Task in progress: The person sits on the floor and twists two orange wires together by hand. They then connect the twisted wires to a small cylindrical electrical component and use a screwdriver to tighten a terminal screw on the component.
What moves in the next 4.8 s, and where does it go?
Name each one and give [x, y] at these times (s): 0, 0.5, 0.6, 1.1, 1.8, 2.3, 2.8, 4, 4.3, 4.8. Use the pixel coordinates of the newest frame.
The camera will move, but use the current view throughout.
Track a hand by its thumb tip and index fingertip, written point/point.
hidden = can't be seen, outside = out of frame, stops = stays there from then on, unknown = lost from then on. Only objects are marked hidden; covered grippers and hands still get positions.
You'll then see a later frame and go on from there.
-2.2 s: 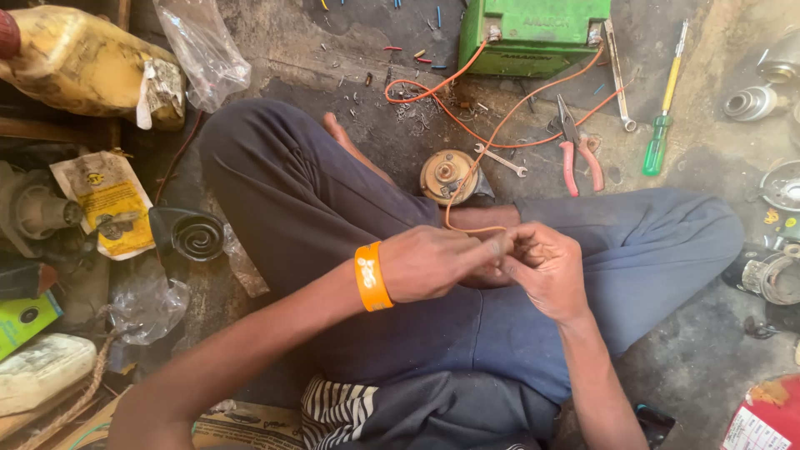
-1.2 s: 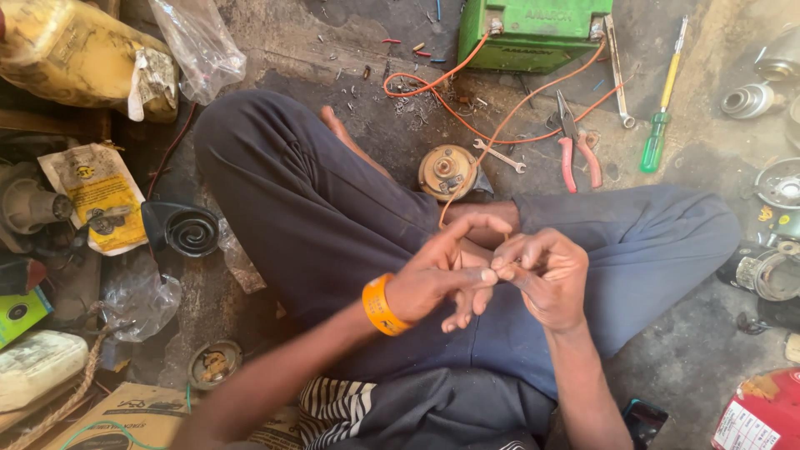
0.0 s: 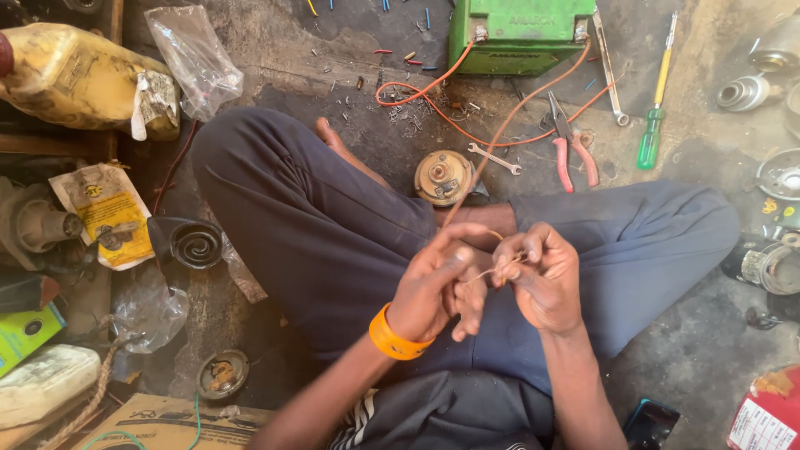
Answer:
orange wire with bare copper end: [485, 157] [481, 168] [482, 165] [484, 162] [478, 165] [482, 165] [492, 158] [522, 88] [535, 85] [524, 93]
left hand: [462, 255]/[482, 231] [487, 271]/[495, 234] [490, 267]/[491, 237] [462, 266]/[467, 233] [465, 277]/[469, 228] [463, 273]/[461, 217] [484, 247]/[480, 199] [518, 136]/[522, 106] [517, 150]/[518, 85] [507, 149]/[526, 109]
right hand: [509, 267]/[533, 258] [502, 258]/[527, 252] [501, 259]/[532, 254] [512, 258]/[539, 252] [503, 262]/[529, 257] [508, 267]/[536, 264] [521, 241]/[548, 246] [527, 146]/[539, 132] [534, 137]/[543, 131] [528, 145]/[534, 132]

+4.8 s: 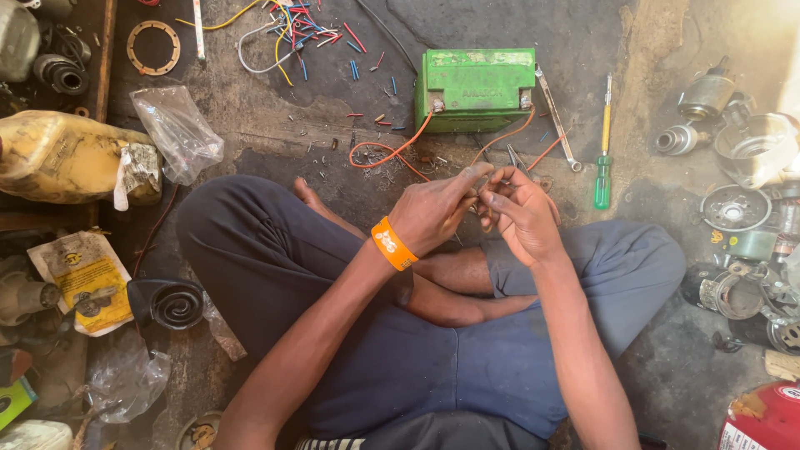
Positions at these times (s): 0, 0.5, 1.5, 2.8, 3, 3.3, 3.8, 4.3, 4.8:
orange wire with bare copper end: [482, 151] [474, 159] [467, 165] [475, 154] [483, 149] [480, 150] [488, 149] [468, 159] [476, 181]
left hand: [472, 200]/[484, 166] [477, 202]/[493, 171] [473, 210]/[494, 182] [476, 187]/[466, 172] [484, 193]/[467, 166] [484, 201]/[484, 165] [487, 204]/[481, 172] [474, 217]/[472, 184] [482, 215]/[474, 169]
right hand: [491, 195]/[495, 183] [497, 193]/[503, 186] [492, 193]/[502, 192] [493, 197]/[508, 183] [501, 190]/[511, 179] [497, 192]/[498, 179] [511, 185]/[522, 161] [502, 218]/[485, 204] [488, 210]/[491, 192]

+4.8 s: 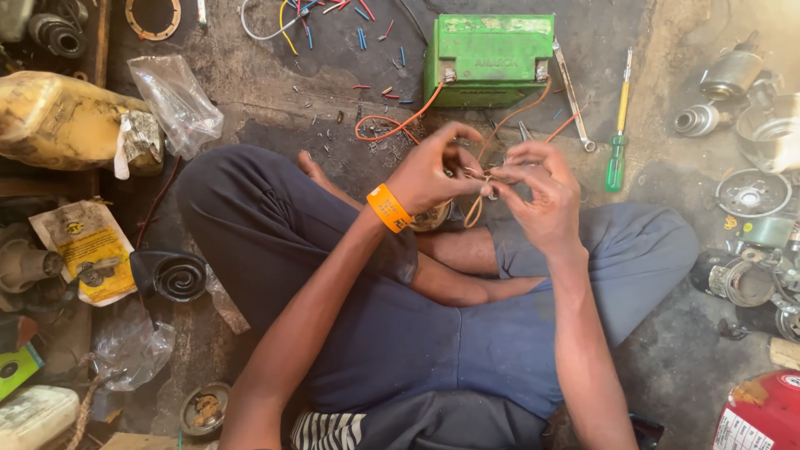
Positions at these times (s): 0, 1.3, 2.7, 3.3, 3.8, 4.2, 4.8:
orange wire with bare copper end: [482, 156] [471, 216] [429, 156] [464, 268] [449, 198] [445, 159] [439, 173]
left hand: [488, 192]/[481, 144] [475, 186]/[484, 162] [483, 233]/[473, 217] [492, 246]/[503, 212] [511, 249]/[508, 222] [496, 227]/[494, 192] [498, 234]/[505, 204]
right hand: [494, 187]/[499, 168] [492, 194]/[488, 179] [550, 269]/[543, 272] [524, 264]/[492, 238] [565, 275]/[551, 289] [652, 340]/[665, 318] [546, 232]/[534, 241]

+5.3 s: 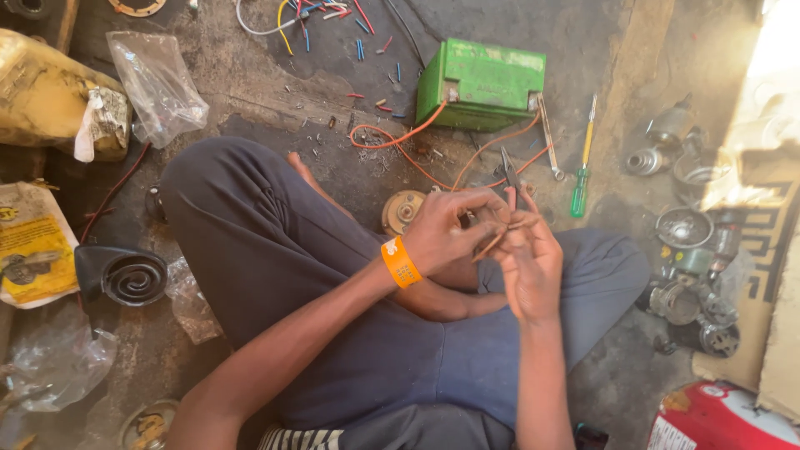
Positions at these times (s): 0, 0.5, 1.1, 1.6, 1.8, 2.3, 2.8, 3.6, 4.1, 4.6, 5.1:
orange wire with bare copper end: [459, 179] [463, 180] [465, 183] [466, 185] [463, 182] [460, 180] [461, 185] [460, 177] [495, 202] [478, 165] [472, 170]
round beige and black vehicle horn: [405, 211] [405, 211] [405, 211] [405, 211] [405, 211] [405, 211] [405, 211] [422, 212] [440, 211] [453, 189] [450, 191]
left hand: [494, 229]/[501, 215] [496, 226]/[508, 193] [490, 246]/[523, 216] [491, 247]/[527, 219] [485, 233]/[503, 199] [481, 232]/[510, 214] [487, 240]/[497, 224] [413, 226]/[434, 175] [427, 245]/[440, 178] [452, 217]/[452, 156] [447, 223]/[453, 158]
right hand: [516, 232]/[505, 218] [504, 231]/[505, 225] [506, 231]/[503, 224] [503, 233]/[498, 225] [496, 233]/[505, 224] [506, 231]/[513, 204] [501, 229]/[496, 210] [466, 203]/[469, 198] [562, 186]/[570, 175] [487, 192]/[492, 180] [479, 198]/[482, 185]

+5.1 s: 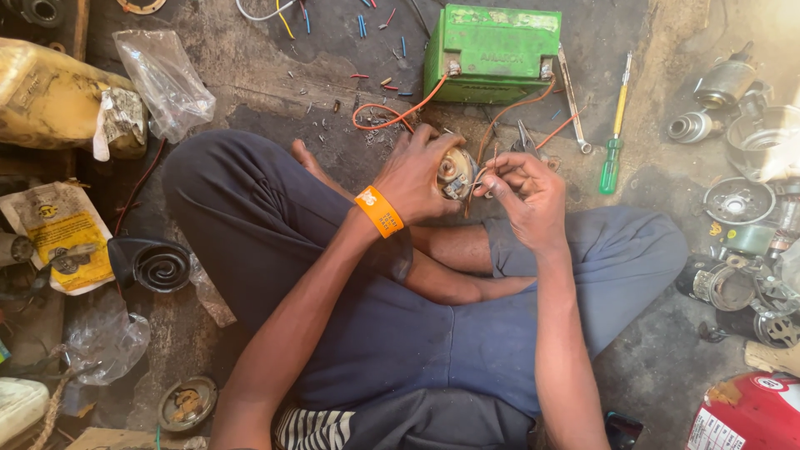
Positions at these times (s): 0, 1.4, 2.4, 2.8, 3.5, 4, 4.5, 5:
left hand: [457, 207]/[460, 138] [455, 206]/[458, 151] [462, 211]/[451, 169] [466, 206]/[451, 168] [469, 189]/[457, 155] [463, 195]/[452, 170] [464, 198]/[453, 151] [466, 194]/[452, 182]
right hand: [489, 180]/[492, 165] [481, 184]/[482, 171] [477, 191]/[476, 179] [480, 183]/[482, 171] [475, 184]/[482, 168] [480, 181]/[482, 165] [485, 178]/[484, 174] [482, 194]/[484, 176]

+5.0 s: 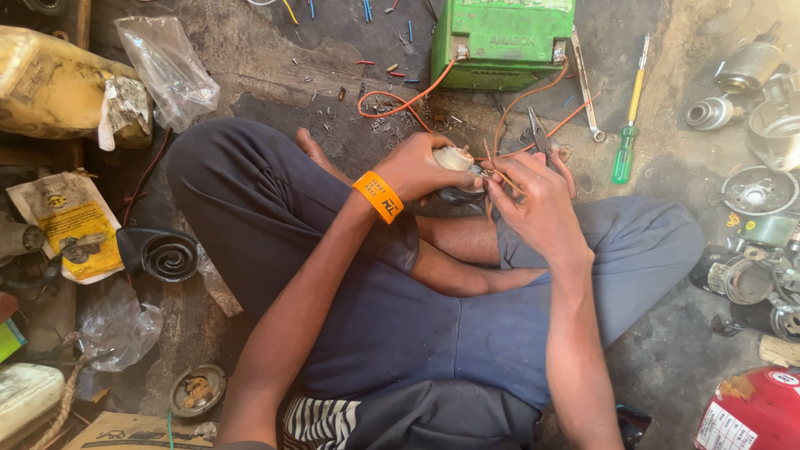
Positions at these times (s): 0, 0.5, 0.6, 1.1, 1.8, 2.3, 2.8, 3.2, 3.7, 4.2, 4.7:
orange wire with bare copper end: [496, 143] [494, 146] [499, 157] [491, 212] [524, 114] [526, 120] [535, 111] [527, 113] [528, 109] [507, 212] [507, 217]
round beige and black vehicle horn: [456, 170] [468, 169] [478, 168] [532, 145] [516, 186] [512, 183] [539, 166] [533, 185] [519, 187] [530, 177] [531, 161]
left hand: [473, 183]/[458, 171] [483, 202]/[479, 149] [481, 203]/[487, 142] [499, 186]/[514, 124] [501, 182]/[512, 143] [499, 201]/[507, 123] [495, 197]/[521, 137] [506, 184]/[509, 157] [489, 200]/[518, 159] [493, 192]/[525, 156] [495, 195]/[515, 137]
right hand: [490, 183]/[492, 165] [509, 186]/[507, 199] [513, 186]/[509, 207] [560, 188]/[550, 169] [566, 192]/[553, 215] [569, 188]/[558, 213] [581, 188]/[568, 211] [580, 193]/[563, 209] [578, 199]/[560, 214] [572, 201]/[572, 213] [578, 207]/[563, 196]

